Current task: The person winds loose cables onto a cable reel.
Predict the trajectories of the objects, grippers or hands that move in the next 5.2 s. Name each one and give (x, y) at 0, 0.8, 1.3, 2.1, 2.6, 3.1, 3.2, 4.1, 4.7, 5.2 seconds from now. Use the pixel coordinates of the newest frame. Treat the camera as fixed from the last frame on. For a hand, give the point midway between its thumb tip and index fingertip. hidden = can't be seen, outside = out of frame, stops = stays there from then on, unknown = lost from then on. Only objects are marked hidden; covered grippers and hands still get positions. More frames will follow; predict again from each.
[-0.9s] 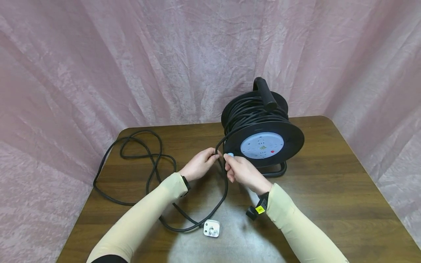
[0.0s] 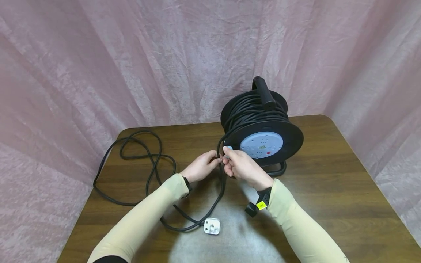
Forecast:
black cable with white plug: (219, 157) (217, 160) (215, 161) (212, 162) (212, 164) (209, 165) stops
left hand: (220, 160) (218, 162) (215, 162) (213, 163) (213, 165) (209, 168) (210, 169) (209, 173) stops
right hand: (222, 157) (229, 146) (236, 141) (249, 138) (260, 136) (269, 136) (270, 136) (281, 138) (288, 144) (288, 151)

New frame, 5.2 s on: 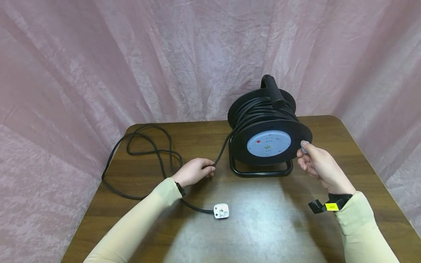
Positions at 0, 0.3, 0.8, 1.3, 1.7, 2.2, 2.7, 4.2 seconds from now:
black cable with white plug: (214, 165) (214, 163) (212, 160) (210, 157) (210, 157) (211, 157) (213, 158) (213, 154)
left hand: (213, 168) (213, 165) (212, 159) (210, 156) (210, 157) (211, 157) (213, 158) (213, 154)
right hand: (297, 151) (295, 154) (292, 158) (286, 163) (280, 166) (274, 169) (265, 170) (248, 170)

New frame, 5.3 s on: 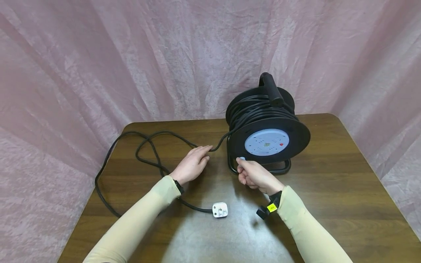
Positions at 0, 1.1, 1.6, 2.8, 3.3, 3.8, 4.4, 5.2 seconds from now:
black cable with white plug: (209, 150) (192, 149) (194, 149) (206, 150) (206, 152) (207, 151) (208, 149) (207, 141)
left hand: (209, 151) (192, 151) (193, 150) (206, 153) (205, 154) (206, 153) (207, 151) (206, 143)
right hand: (236, 167) (233, 165) (231, 163) (228, 151) (232, 146) (237, 142) (245, 137) (257, 135)

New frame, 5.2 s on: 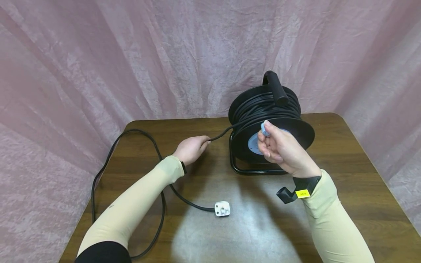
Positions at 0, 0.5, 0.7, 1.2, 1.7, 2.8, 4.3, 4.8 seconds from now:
left hand: (209, 142) (209, 142) (208, 141) (202, 138) (200, 138) (205, 136) (204, 138) (207, 137)
right hand: (261, 134) (266, 133) (268, 133) (275, 132) (278, 134) (287, 136) (297, 139) (300, 142)

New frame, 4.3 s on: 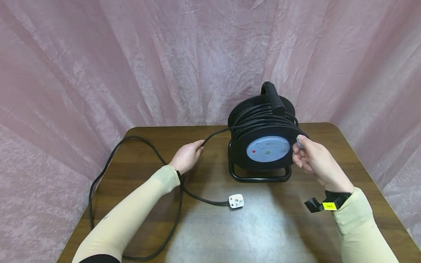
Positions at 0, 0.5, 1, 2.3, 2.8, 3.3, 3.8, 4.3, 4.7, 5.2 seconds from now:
black cable with white plug: (202, 145) (206, 143) (207, 146) (210, 143) (212, 142) (213, 142) (212, 143) (215, 145) (217, 146) (218, 148)
left hand: (203, 144) (207, 143) (208, 145) (212, 143) (214, 142) (215, 141) (215, 139) (218, 140) (220, 139) (221, 144)
right hand: (294, 146) (296, 149) (297, 154) (289, 167) (281, 170) (277, 171) (271, 173) (266, 173) (263, 174) (256, 174)

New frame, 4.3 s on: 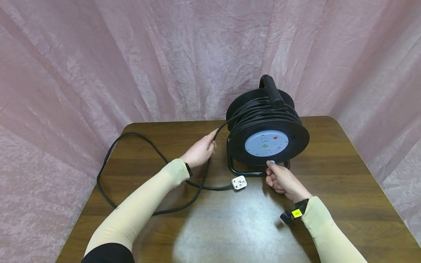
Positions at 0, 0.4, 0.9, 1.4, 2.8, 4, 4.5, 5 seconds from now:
black cable with white plug: (213, 140) (215, 142) (216, 144) (218, 147) (215, 150) (208, 153) (207, 154) (204, 153)
left hand: (216, 135) (218, 135) (219, 140) (220, 145) (218, 148) (207, 159) (205, 156) (203, 156)
right hand: (265, 168) (262, 169) (255, 170) (251, 169) (236, 167) (231, 163) (229, 160) (229, 157)

